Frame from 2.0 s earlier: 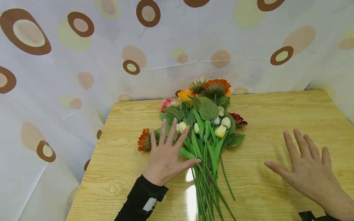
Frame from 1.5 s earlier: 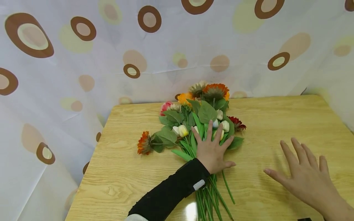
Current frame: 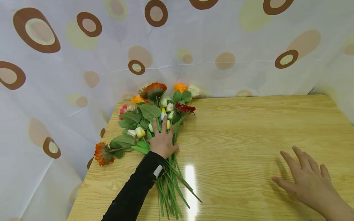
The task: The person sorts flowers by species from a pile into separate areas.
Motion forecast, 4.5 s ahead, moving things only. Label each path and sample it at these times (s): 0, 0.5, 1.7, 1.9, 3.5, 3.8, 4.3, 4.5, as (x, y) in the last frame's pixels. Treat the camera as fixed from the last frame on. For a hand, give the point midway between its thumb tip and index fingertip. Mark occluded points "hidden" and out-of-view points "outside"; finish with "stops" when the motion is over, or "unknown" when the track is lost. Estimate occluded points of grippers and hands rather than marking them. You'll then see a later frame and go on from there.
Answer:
dark red sunflower: (178, 123) (177, 123) (198, 132) (199, 132) hidden hidden hidden (350, 121)
white tulip: (170, 120) (174, 118) (186, 129) (186, 129) (186, 129) (186, 129) (184, 139) (185, 126)
yellow tulip: (168, 128) (169, 127) (180, 152) stops
orange sunflower: (153, 109) (153, 109) (160, 108) stops
pale blue tulip: (163, 121) (165, 120) (171, 130) stops
left hand: (180, 133) (180, 134) (187, 149) (185, 151) (181, 142) (176, 156) (181, 162) (182, 150)
right hand: (276, 161) (286, 163) (278, 161) (277, 161) unknown

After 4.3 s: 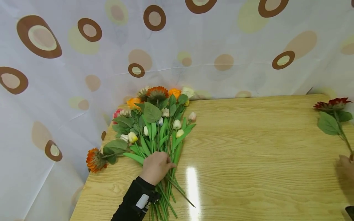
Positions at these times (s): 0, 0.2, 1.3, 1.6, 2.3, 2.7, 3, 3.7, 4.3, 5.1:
white tulip: (172, 144) (173, 131) (235, 123) (282, 122) (293, 136) stops
yellow tulip: (176, 157) (176, 157) (176, 157) (176, 157) (186, 164) (191, 145) (205, 141) (237, 139) (296, 139) (293, 142)
left hand: (176, 165) (178, 152) (221, 151) (193, 154) (185, 173) (197, 152) (211, 148) (214, 147) (174, 147) (178, 157)

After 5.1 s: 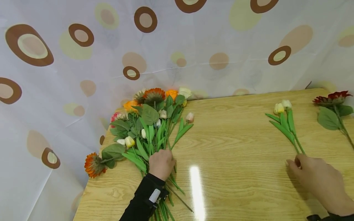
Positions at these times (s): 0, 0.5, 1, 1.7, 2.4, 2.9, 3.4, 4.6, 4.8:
pale yellow tulip: (173, 125) (171, 123) (193, 102) (245, 123) (302, 128) hidden hidden (300, 139) (300, 139)
pale pink tulip: (179, 136) (179, 136) (179, 136) (179, 136) (179, 136) (178, 137) (188, 146) (238, 131) (279, 125)
left hand: (176, 159) (176, 155) (185, 147) (236, 174) (186, 152) (176, 150) (184, 153) (228, 155) (207, 150)
right hand: (293, 165) (284, 166) (273, 167) (237, 164) (309, 157) unknown

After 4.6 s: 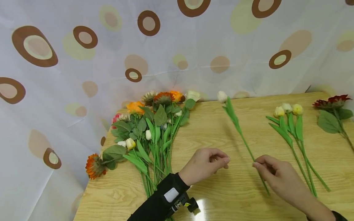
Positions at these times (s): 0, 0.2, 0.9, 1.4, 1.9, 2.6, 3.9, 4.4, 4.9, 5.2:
pale pink tulip: (240, 132) (280, 127) (300, 138) stops
orange sunflower: (161, 116) (161, 116) (161, 116) (163, 115) (175, 98) (210, 106) hidden (322, 119) stops
white tulip: hidden hidden hidden hidden (161, 135) (161, 135) (161, 135) (158, 139) (176, 123) (217, 140)
left hand: (230, 156) (209, 152) (167, 154) (170, 149) (192, 137) (219, 143) (162, 157) (161, 155) (183, 144) (222, 163)
right hand: (255, 162) (285, 153) (306, 160) (306, 162) (266, 162) (253, 170) unknown

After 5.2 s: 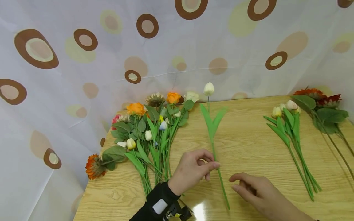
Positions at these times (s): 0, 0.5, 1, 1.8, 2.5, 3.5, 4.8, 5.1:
white tulip: (212, 138) (222, 137) (276, 139) (273, 144) stops
pale blue tulip: (161, 144) (161, 144) (161, 144) (163, 144) (196, 151) (285, 140) (275, 144) (275, 145)
left hand: (219, 162) (223, 162) (174, 151) (172, 160) (205, 160) (162, 157) (164, 146) (169, 143)
right hand: (237, 180) (242, 177) (295, 173) (293, 179) (236, 181) (298, 166) (296, 170) (296, 171)

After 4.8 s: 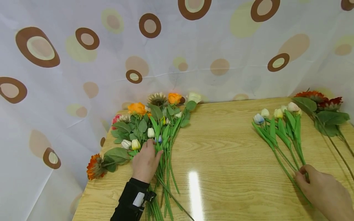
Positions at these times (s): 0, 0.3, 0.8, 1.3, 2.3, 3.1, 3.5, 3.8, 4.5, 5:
cream sunflower: (157, 114) (157, 114) (163, 109) (192, 103) hidden hidden hidden (309, 118) stops
orange rose: (172, 120) (172, 120) (172, 120) (172, 120) (172, 120) (172, 120) (171, 128) (171, 129) (197, 116) (224, 124)
left hand: (165, 146) (169, 144) (168, 137) (199, 141) (190, 149) (175, 159) (177, 152) (175, 149) (205, 148) (232, 160)
right hand: (297, 172) (297, 174) (294, 172) (253, 173) unknown

